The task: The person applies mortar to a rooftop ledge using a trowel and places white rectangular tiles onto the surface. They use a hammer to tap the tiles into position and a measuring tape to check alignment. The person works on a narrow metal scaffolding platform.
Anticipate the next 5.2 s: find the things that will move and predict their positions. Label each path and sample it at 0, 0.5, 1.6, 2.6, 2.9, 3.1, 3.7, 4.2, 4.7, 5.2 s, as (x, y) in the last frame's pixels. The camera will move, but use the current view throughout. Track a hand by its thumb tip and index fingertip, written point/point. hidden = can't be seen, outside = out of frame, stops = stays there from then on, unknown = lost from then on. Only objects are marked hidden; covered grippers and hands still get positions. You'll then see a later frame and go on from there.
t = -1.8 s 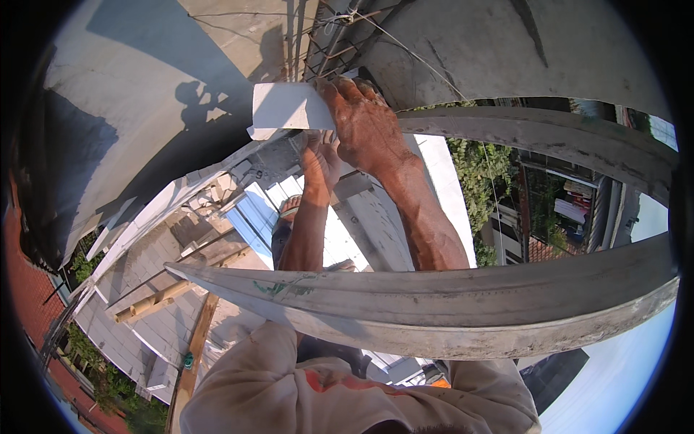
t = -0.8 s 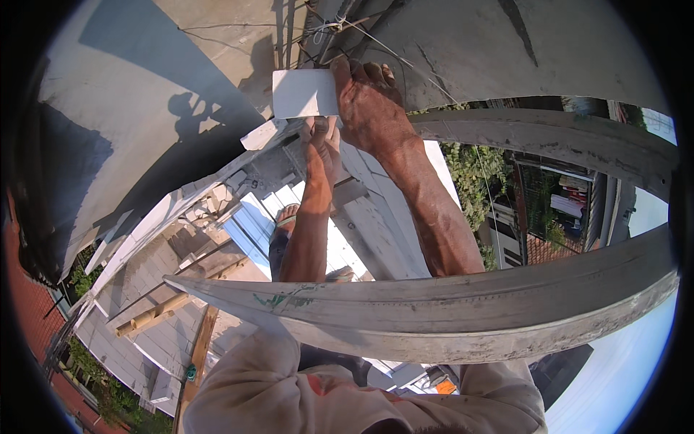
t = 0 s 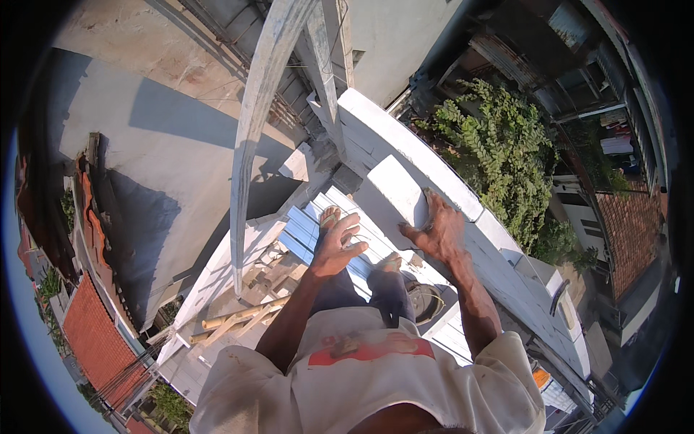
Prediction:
small white rectangular block: (393, 197) (463, 102) (375, 95) (434, 95) (422, 189) (415, 232) (427, 274) (441, 296) (435, 304) (403, 259)
left hand: (364, 244)/(358, 220) (234, 37)/(242, 33) (328, 62)/(331, 63) (284, 250)/(307, 235) (324, 243)/(336, 219) (322, 236)/(333, 216) (307, 255)/(309, 247) (224, 110)/(219, 107) (265, 80)/(264, 80) (283, 136)/(283, 140)
right hand: (404, 227)/(430, 192) (480, 137)/(503, 95) (397, 111)/(408, 81) (452, 125)/(476, 77) (441, 225)/(472, 169) (425, 259)/(456, 223) (426, 295)/(450, 278) (436, 316)/(457, 301) (425, 324)/(450, 315) (401, 283)/(425, 266)

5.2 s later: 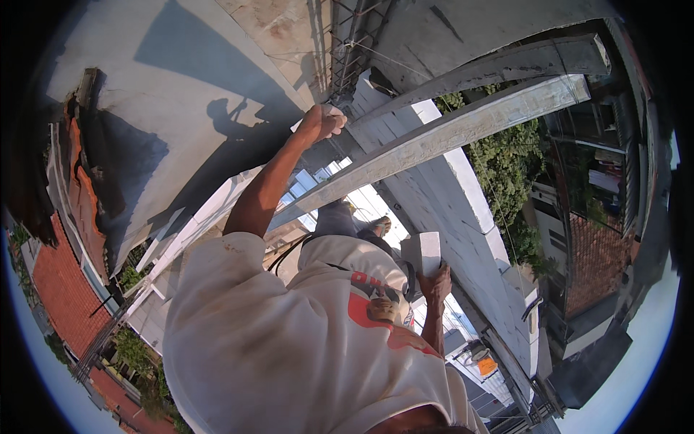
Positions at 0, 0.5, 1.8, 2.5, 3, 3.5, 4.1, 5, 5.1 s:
small white rectangular block: (422, 253) (376, 114) (368, 105) (407, 207) (402, 234) (396, 252) (387, 247) hidden hidden
left hand: (346, 116)/(341, 118) (358, 126)/(358, 122) (354, 120)/(357, 118) (342, 93)/(343, 93) (397, 278)/(384, 270) (318, 277)/(325, 241) (329, 265)/(337, 231) (303, 232)/(313, 232) (269, 142)/(279, 142)
right hand: (417, 274)/(439, 263) (374, 142)/(398, 120) (367, 132)/(393, 110) (404, 226)/(426, 212) (397, 246)/(412, 248) (389, 257)/(399, 262) (377, 258)/(385, 261) (397, 251)/(400, 248) (403, 224)/(405, 221)

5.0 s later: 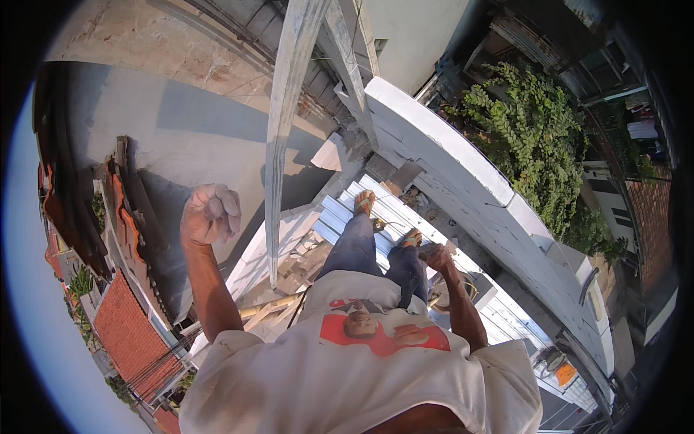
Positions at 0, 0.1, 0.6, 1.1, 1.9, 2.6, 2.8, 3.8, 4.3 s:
left hand: (220, 199)/(239, 204) (212, 148)/(226, 149) (301, 77)/(302, 66) (300, 95)/(300, 89) (308, 82)/(307, 84) (317, 84)/(320, 79) (313, 80)/(315, 75) (285, 75)/(297, 79) (273, 69)/(288, 71)
right hand: (416, 251)/(421, 249) (406, 216)/(412, 214) (316, 80)/(311, 83) (300, 79)/(307, 85) (320, 84)/(314, 87) (305, 78)/(316, 74) (326, 72)/(327, 79) (359, 76)/(362, 80) (372, 54)/(375, 46)

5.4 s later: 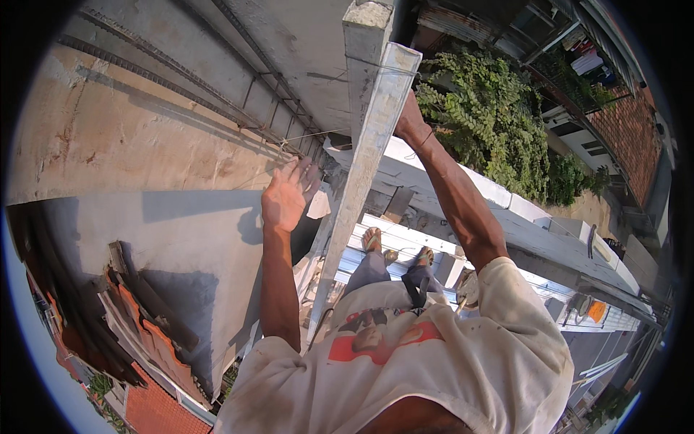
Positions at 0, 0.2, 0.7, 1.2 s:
left hand: (274, 170)/(297, 159) (276, 173)/(299, 164) (244, 264)/(260, 257) (388, 317)/(375, 290)
right hand: (368, 104)/(369, 88) (365, 98)/(372, 76) (412, 180)/(422, 166) (441, 297)/(442, 300)

